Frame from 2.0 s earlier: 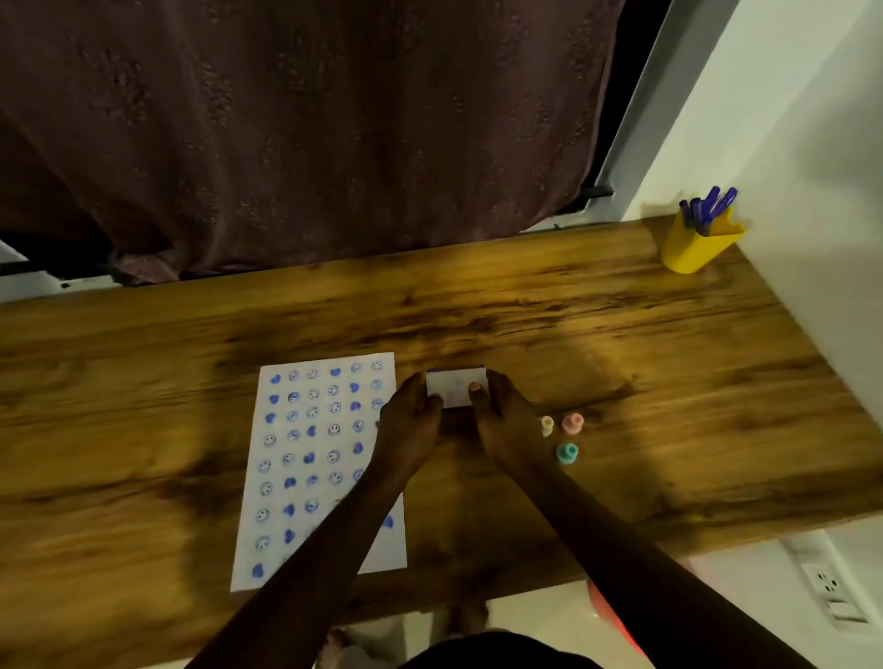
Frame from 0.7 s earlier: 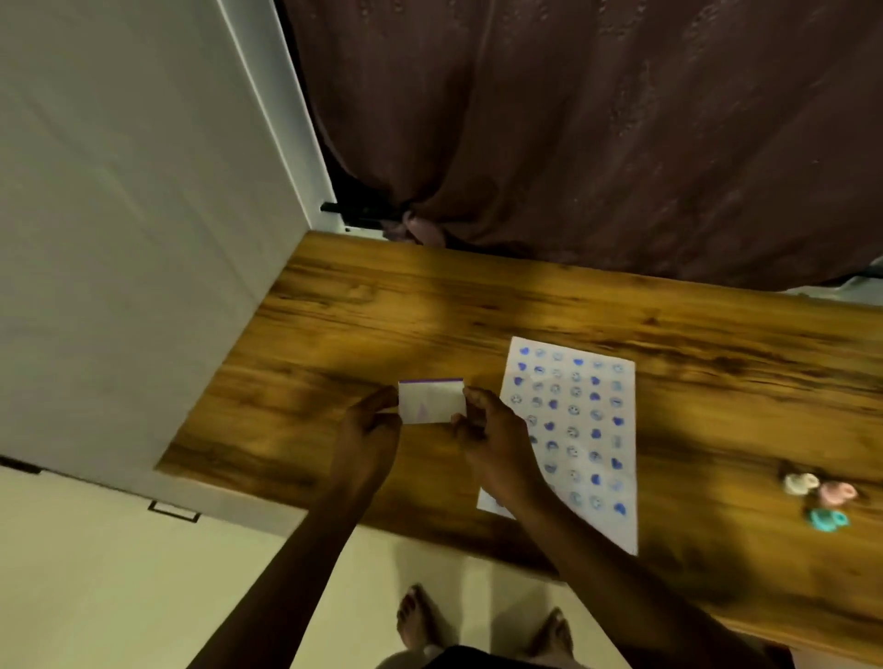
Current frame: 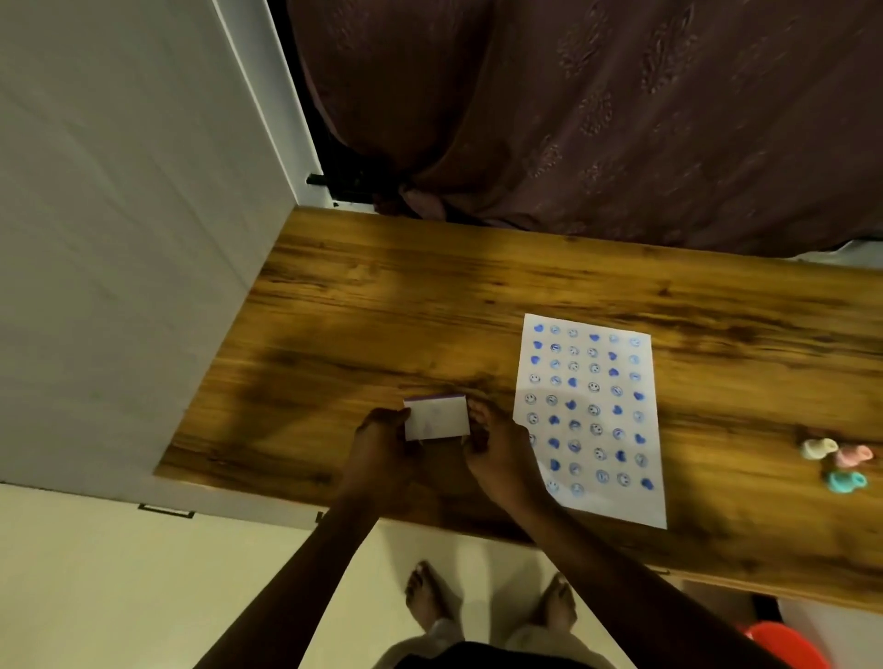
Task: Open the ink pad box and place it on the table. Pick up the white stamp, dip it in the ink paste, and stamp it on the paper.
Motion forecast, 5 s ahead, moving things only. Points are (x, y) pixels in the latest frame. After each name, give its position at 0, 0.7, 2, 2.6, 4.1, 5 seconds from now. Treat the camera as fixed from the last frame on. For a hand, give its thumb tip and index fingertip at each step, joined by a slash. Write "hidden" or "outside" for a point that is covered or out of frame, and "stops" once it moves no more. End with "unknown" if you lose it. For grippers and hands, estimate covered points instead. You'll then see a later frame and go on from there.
ink pad box with white lid: (436, 418) (440, 414) (435, 401) stops
white stamp: (818, 448) (818, 448) (818, 448) (818, 448) (797, 415) (636, 370)
left hand: (419, 447)/(413, 412) (420, 430)/(426, 402) (417, 367)/(418, 357) (541, 364)/(544, 350) (785, 428)/(773, 390) (621, 372)/(622, 363)
right hand: (462, 440)/(468, 396) (455, 428)/(469, 390) (468, 418)/(473, 393) (596, 382)/(597, 363) (819, 411)/(815, 418) (651, 383)/(643, 355)

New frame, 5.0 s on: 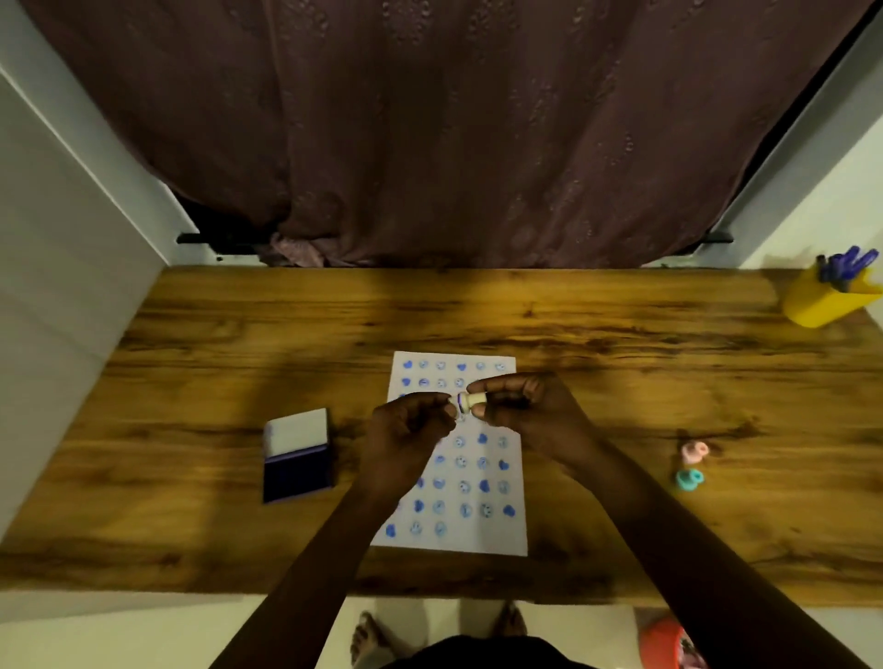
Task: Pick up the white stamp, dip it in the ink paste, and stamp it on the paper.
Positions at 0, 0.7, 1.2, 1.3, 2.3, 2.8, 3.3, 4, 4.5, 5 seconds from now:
white stamp: (472, 401) (314, 454) (304, 463) (305, 464) (326, 443) (463, 524) (464, 534) (471, 523) (444, 484) (461, 478)
white stamp cap: (451, 408) (244, 447) (221, 457) (225, 456) (278, 459) (350, 477) (364, 474) (390, 477) (432, 483) (452, 478)
left hand: (450, 407)/(453, 397) (237, 449)/(251, 442) (213, 453)/(229, 449) (215, 452)/(233, 448) (271, 455)/(284, 450) (347, 466)/(352, 471) (361, 465)/(367, 468) (388, 473)/(395, 464) (424, 481)/(433, 465) (440, 474)/(448, 457)
right hand: (477, 414)/(471, 387) (314, 456)/(318, 445) (307, 470)/(309, 449) (309, 471)/(309, 449) (317, 452)/(333, 439) (457, 533)/(462, 532) (457, 540)/(464, 526) (461, 526)/(475, 524) (442, 490)/(445, 479) (457, 480)/(457, 472)

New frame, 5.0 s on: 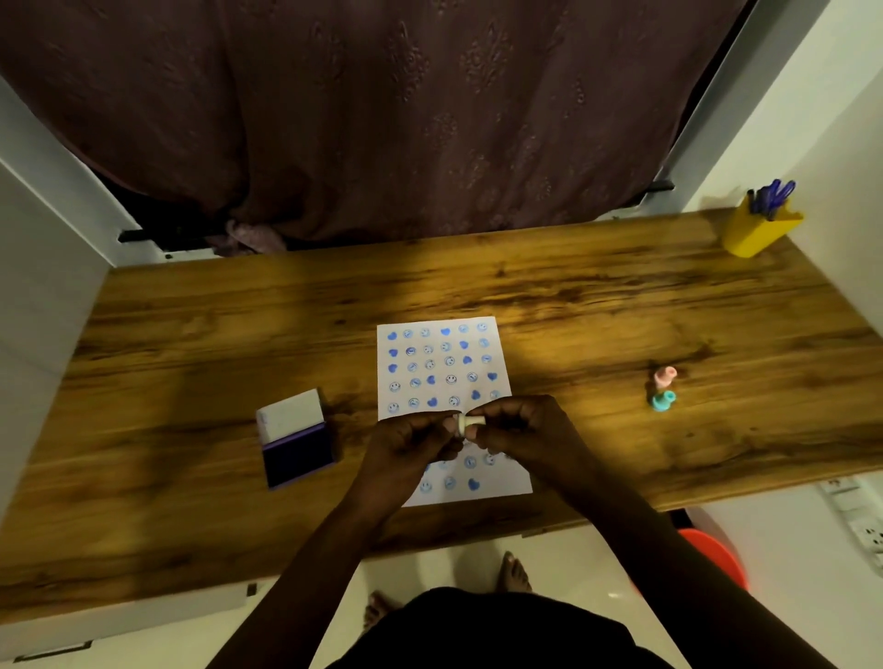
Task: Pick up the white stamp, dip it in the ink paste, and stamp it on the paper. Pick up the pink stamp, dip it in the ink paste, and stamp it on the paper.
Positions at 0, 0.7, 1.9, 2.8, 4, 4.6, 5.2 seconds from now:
white stamp: (470, 422) (550, 359) (559, 337) stops
pink stamp: (665, 377) (665, 377) (665, 377) (574, 355) (330, 422) (276, 463) (278, 466)
pink stamp cap: hidden hidden hidden (567, 355) (268, 445) (193, 493) (202, 481)
left hand: (448, 424)/(453, 407) (509, 396)/(516, 390) (547, 385)/(561, 383) (545, 370)/(540, 345) (266, 450)/(271, 437) (185, 493)/(198, 486) (196, 482)/(206, 472)
right hand: (466, 425)/(465, 419) (550, 367)/(556, 359) (651, 357)/(666, 345) (581, 340)/(579, 352) (319, 427)/(326, 416) (273, 463)/(275, 451) (286, 472)/(281, 463)

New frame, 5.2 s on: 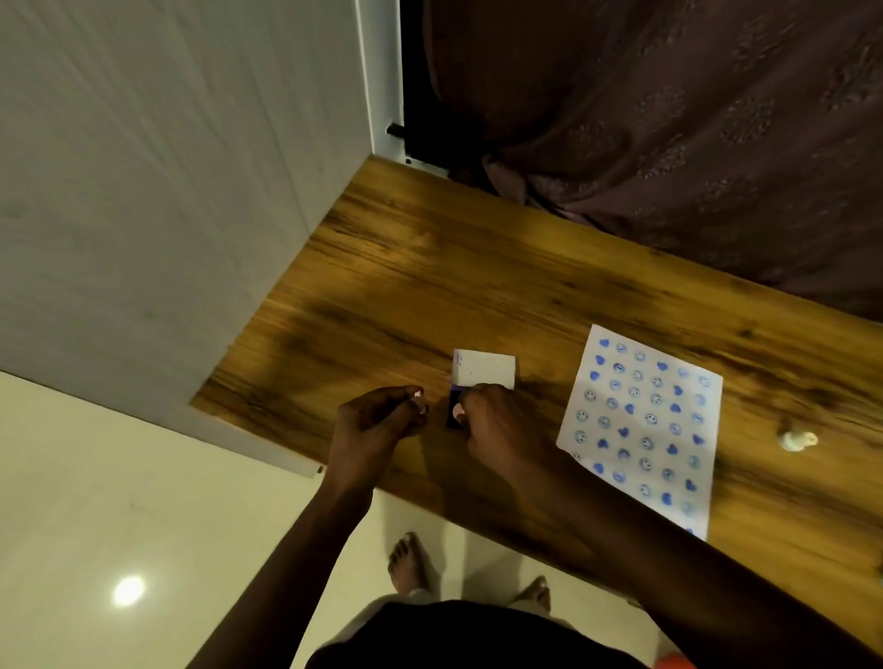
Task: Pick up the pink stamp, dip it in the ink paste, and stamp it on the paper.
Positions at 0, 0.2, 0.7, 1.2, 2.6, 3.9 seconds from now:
pink stamp: (459, 412) (462, 409) (549, 412) (686, 521) (667, 541) (801, 516)
pink stamp cap: (419, 400) (426, 396) (499, 413) (601, 462) (652, 474) (843, 528)
left hand: (416, 399)/(424, 393) (423, 398)/(430, 391) (497, 415)/(499, 401) (598, 458)/(599, 450) (655, 473)/(651, 460) (837, 537)/(842, 507)
right hand: (470, 424)/(464, 412) (466, 416)/(467, 401) (552, 416)/(548, 413) (695, 521)/(697, 529) (675, 548)/(681, 542) (881, 538)/(847, 537)

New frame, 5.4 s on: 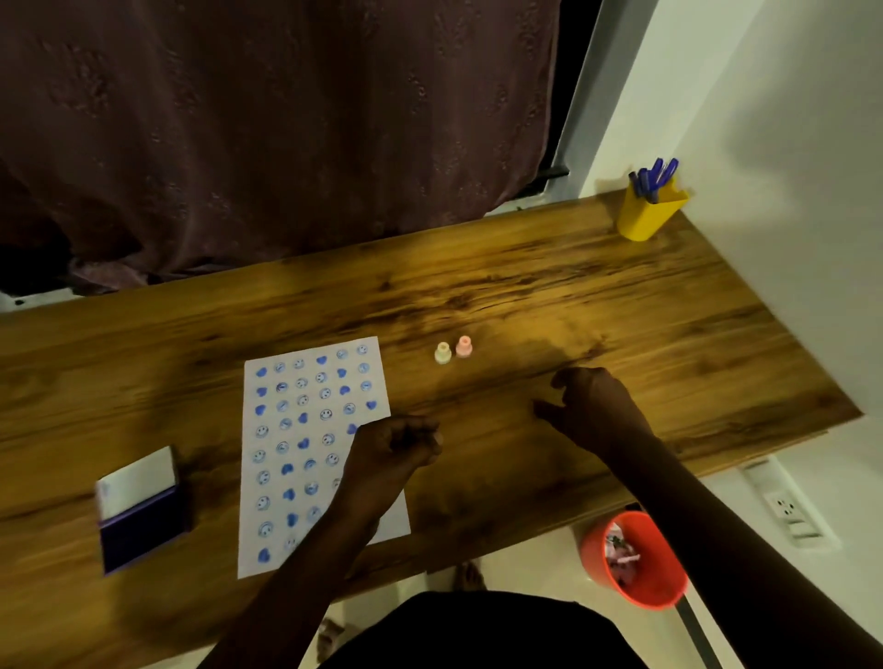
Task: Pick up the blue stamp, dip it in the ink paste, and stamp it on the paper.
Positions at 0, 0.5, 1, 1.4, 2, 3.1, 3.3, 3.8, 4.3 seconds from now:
blue stamp: hidden (489, 397) (344, 435) (255, 448) (93, 532) (103, 533) (88, 516) (299, 479) (386, 518)
blue stamp cap: hidden (484, 399) (335, 438) (216, 476) outside outside (8, 584) (205, 508) (275, 492)
left hand: (437, 436)/(438, 421) (422, 432)/(422, 416) (331, 443)/(327, 419) (211, 485)/(216, 473) outside outside (2, 591)/(19, 578) (205, 512)/(205, 506) (272, 495)/(271, 484)
right hand: (535, 405)/(556, 384) (492, 384)/(505, 406) (342, 418)/(349, 429) (260, 460)/(255, 433) (87, 536)/(102, 511) (112, 536)/(117, 517) (89, 523)/(110, 502) (303, 477)/(311, 476) (381, 522)/(388, 509)

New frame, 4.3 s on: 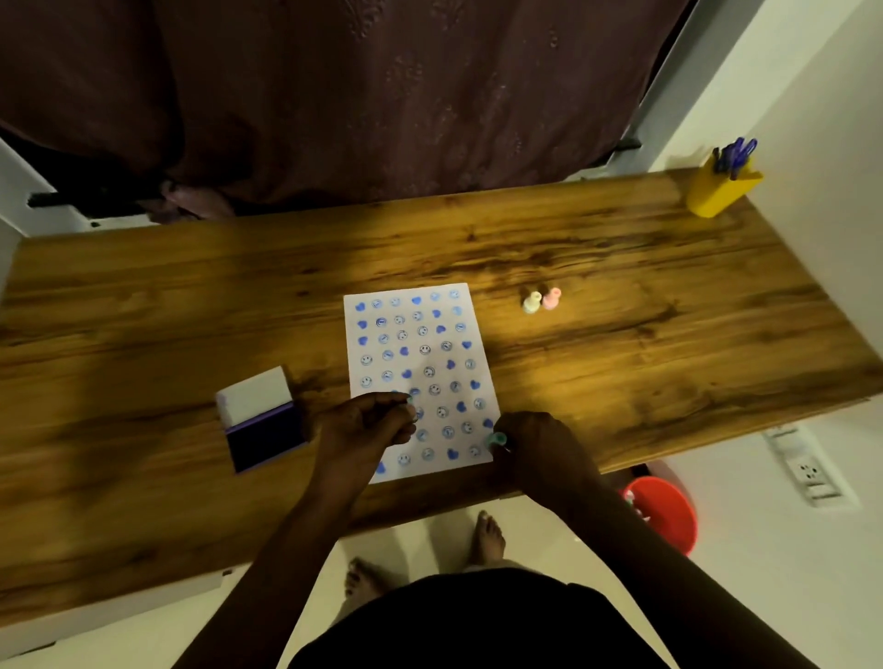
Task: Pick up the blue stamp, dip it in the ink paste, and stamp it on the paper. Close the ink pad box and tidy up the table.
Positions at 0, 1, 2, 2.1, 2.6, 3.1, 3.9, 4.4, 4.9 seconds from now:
blue stamp: (498, 440) (512, 396) (541, 357) (548, 341) (549, 319) (559, 316) (548, 318) stops
blue stamp cap: (411, 406) (448, 399) (542, 356) (547, 342) hidden hidden hidden hidden hidden
left hand: (409, 408)/(407, 399) (448, 406)/(445, 390) (536, 370)/(538, 343) (534, 366)/(531, 343) (514, 369)/(512, 352) (480, 362)/(475, 347) (237, 429)/(231, 416) (207, 447)/(219, 438) (221, 437)/(230, 420)
right hand: (492, 443)/(493, 435) (508, 399)/(518, 403) (554, 357)/(550, 351) (557, 345)/(557, 337) (555, 317)/(552, 306) (546, 310)/(551, 294) (314, 369)/(319, 370) (281, 390)/(291, 387) (279, 394)/(286, 385)

